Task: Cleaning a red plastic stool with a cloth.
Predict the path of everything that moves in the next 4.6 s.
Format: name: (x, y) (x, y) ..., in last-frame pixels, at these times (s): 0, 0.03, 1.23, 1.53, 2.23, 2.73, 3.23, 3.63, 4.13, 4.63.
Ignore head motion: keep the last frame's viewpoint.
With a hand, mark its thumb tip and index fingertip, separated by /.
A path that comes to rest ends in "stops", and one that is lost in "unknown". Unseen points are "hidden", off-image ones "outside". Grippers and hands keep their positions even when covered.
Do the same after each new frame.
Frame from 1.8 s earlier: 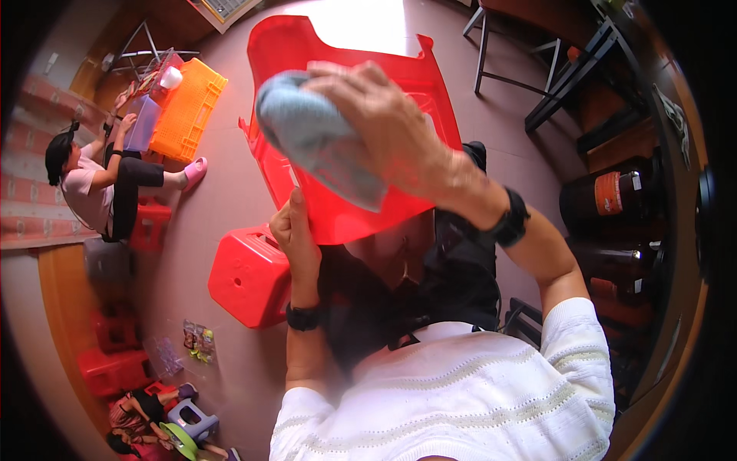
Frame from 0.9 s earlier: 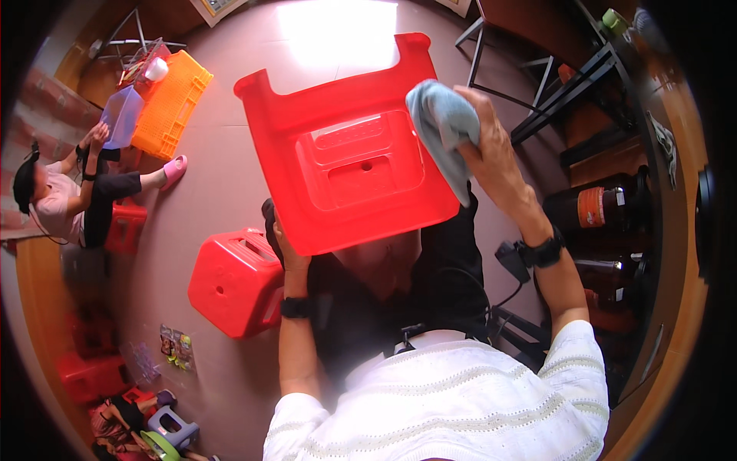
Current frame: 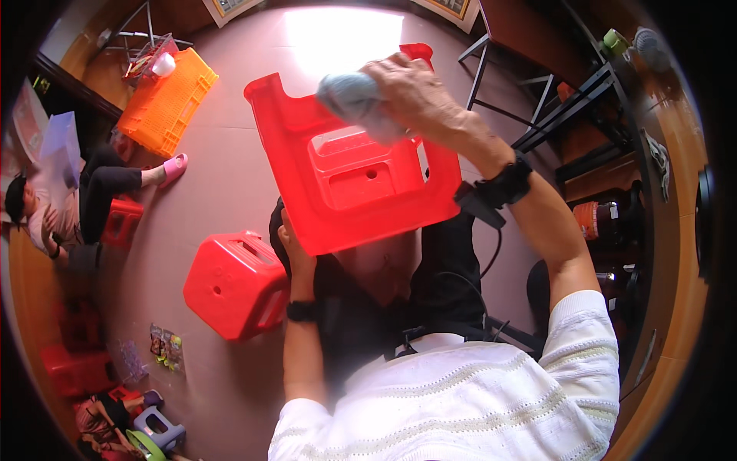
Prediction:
red plastic stool: (357, 156) (356, 156) (366, 141) (360, 140) (371, 175) (375, 177) (377, 171) (373, 177) (371, 179) (367, 184)
light blue cloth: (359, 101) (370, 99) (461, 212) (456, 221) (362, 136) (347, 159) (414, 157) (405, 161) (393, 238) (353, 162)
left hand: (296, 211)/(297, 199) (293, 211)/(297, 199) (299, 125)/(304, 142) (327, 171)/(311, 171) (333, 202)/(319, 208) (358, 209)/(331, 217) (348, 207)/(324, 216) (339, 205)/(319, 213) (338, 209)/(317, 213) (347, 223)/(326, 223)
right hand: (369, 101)/(356, 76) (385, 98)/(373, 72) (467, 230)/(475, 198) (466, 231)/(466, 206) (390, 161)/(380, 137) (359, 167)/(348, 157) (426, 160)/(415, 147) (420, 166)/(409, 152) (409, 233)/(390, 230) (375, 171)/(366, 150)

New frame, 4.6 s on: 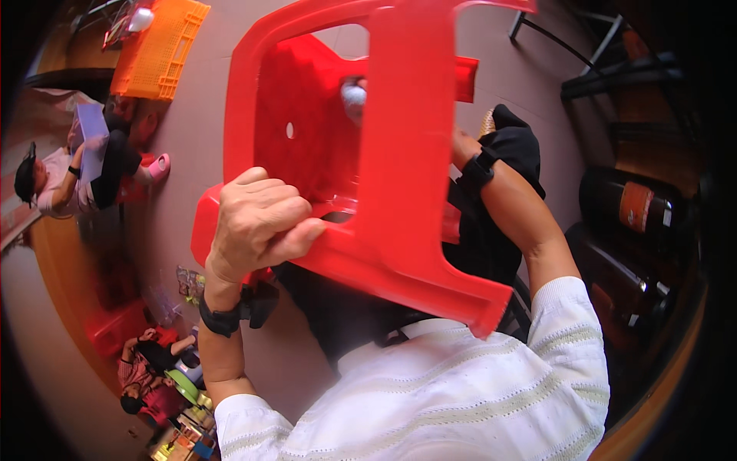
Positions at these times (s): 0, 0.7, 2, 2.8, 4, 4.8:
red plastic stool: (351, 156) (355, 156) (322, 103) (315, 143) (333, 150) (337, 159)
light blue cloth: (354, 98) (341, 179) (398, 105) (389, 100) (388, 96) (388, 195)
left hand: (320, 219)/(290, 222) (325, 218)/(293, 216) (316, 218)/(304, 206) (223, 260)/(228, 229) (294, 220)/(272, 222) (288, 202)/(270, 211)
right hand: (385, 109)/(371, 82) (366, 198)/(353, 183) (412, 107)/(409, 101) (407, 101)/(398, 86) (417, 103)/(405, 85) (408, 202)/(392, 185)

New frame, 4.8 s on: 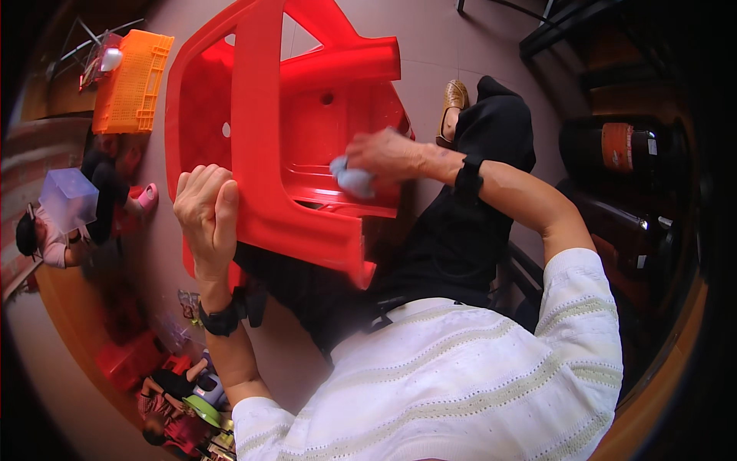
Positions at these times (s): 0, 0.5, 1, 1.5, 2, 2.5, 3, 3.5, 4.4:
red plastic stool: (274, 136) (272, 134) (263, 130) (258, 131) (267, 128) (268, 77) (262, 108) (255, 116) (265, 158)
light blue cloth: (352, 176) (341, 110) (292, 80) (279, 168) (316, 181) (383, 132) (282, 145) (315, 137) (338, 140)
left hand: (234, 179)/(225, 194) (233, 183)/(222, 199) (234, 186)/(227, 197) (232, 188)/(223, 202) (216, 176)/(219, 191) (193, 96)/(205, 106) (245, 194)/(239, 199) (244, 193)/(242, 194) (160, 184)/(187, 198)
right hand: (374, 180)/(354, 166) (355, 112)/(341, 96) (307, 84)/(308, 74) (286, 172)/(281, 166) (334, 184)/(328, 176) (394, 136)/(394, 127) (297, 150)/(293, 141) (328, 145)/(319, 138) (351, 141)/(343, 133)

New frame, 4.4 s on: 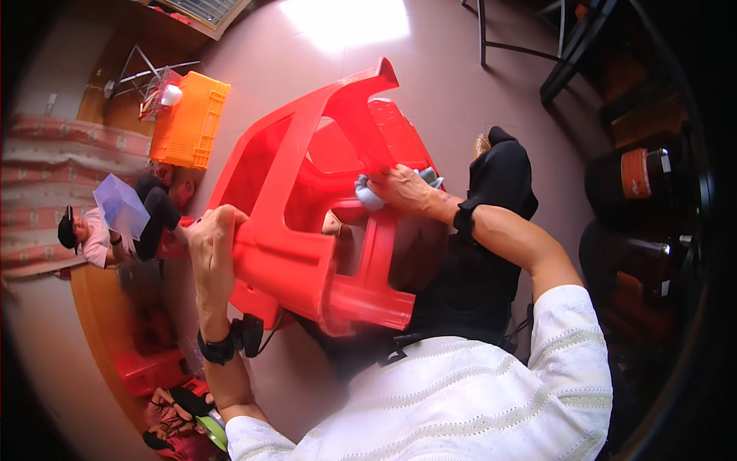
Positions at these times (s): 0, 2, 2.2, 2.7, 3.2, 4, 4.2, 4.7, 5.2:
red plastic stool: (305, 202) (322, 152) (319, 153) (319, 157) (318, 168) (323, 167) (321, 167) (317, 167) (319, 173)
light blue cloth: (371, 192) (359, 114) (384, 131) (354, 177) (351, 196) (401, 218) (358, 213) (328, 208) (408, 214)
left hand: (222, 205)/(240, 222) (277, 172)/(267, 196) (281, 175)/(270, 198) (277, 177)/(268, 195) (260, 170)/(262, 194) (259, 171)/(266, 193) (256, 175)/(265, 195) (257, 180)/(263, 200) (247, 181)/(258, 198)
right hand: (382, 193)/(375, 186) (371, 124)/(369, 110) (348, 130)/(342, 122) (333, 200)/(329, 198) (350, 208)/(347, 205) (408, 212)/(401, 210) (368, 205)/(357, 204) (333, 198)/(327, 197) (423, 206)/(416, 203)

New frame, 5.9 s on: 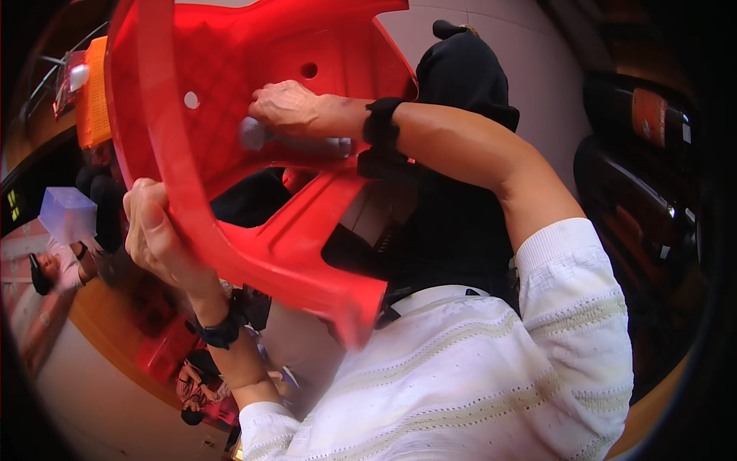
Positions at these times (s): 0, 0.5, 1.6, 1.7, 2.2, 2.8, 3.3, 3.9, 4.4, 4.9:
red plastic stool: (236, 133) (224, 128) (244, 102) (248, 99) (259, 80) (221, 105) (252, 151) (258, 148) (259, 154) (260, 128)
light blue cloth: (271, 136) (354, 132) (341, 132) (342, 130) (338, 75) (343, 71) (277, 80) (289, 129) (266, 64) (336, 103)
left hand: (147, 204)/(179, 199) (141, 201)/(168, 202) (143, 180)/(165, 185) (146, 180)/(168, 186) (111, 165)/(164, 205) (245, 223)/(247, 230) (310, 222)/(302, 228) (333, 222)/(323, 218) (327, 212)/(319, 216) (331, 209)/(324, 212)
right hand: (269, 123)/(267, 118) (356, 118)/(342, 117) (365, 126)/(353, 117) (364, 127)/(353, 117) (360, 72)/(349, 57) (359, 71)/(352, 64) (281, 75)/(280, 67) (284, 180)/(280, 176) (288, 66)/(284, 58) (374, 113)/(367, 107)

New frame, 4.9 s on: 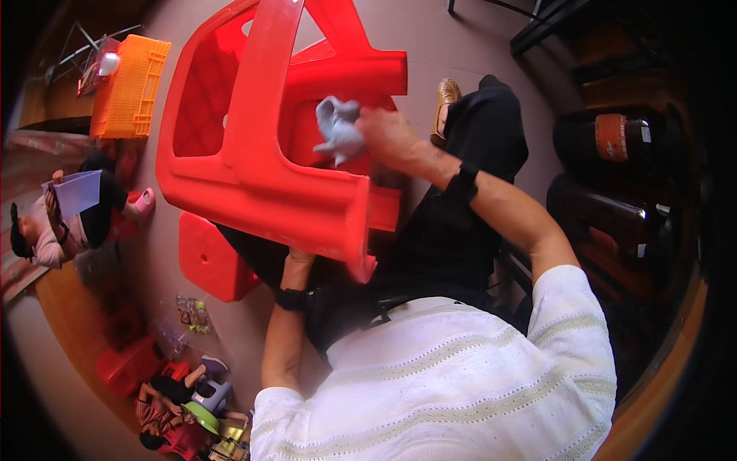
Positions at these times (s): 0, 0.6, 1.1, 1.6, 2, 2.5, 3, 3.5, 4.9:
red plastic stool: (279, 133) (303, 140) (286, 150) (290, 145) (290, 142) (292, 155) (295, 152) (278, 166) (274, 146)
light blue cloth: (339, 129) (308, 125) (272, 122) (247, 126) (270, 120) (247, 166) (287, 167) (335, 190) (356, 105)
left hand: (326, 209)/(320, 213) (334, 234)/(326, 213) (299, 255)/(318, 218) (286, 265)/(313, 214) (268, 261)/(300, 219) (279, 262)/(309, 234) (288, 253)/(301, 217) (247, 274)/(297, 248) (258, 216)/(253, 194)
right hand: (368, 140)/(363, 134) (376, 176)/(374, 167) (286, 124)/(270, 95) (262, 135)/(252, 118) (284, 141)/(269, 135) (297, 204)/(291, 199) (338, 197)/(335, 194) (387, 207)/(381, 205) (374, 111)/(360, 89)

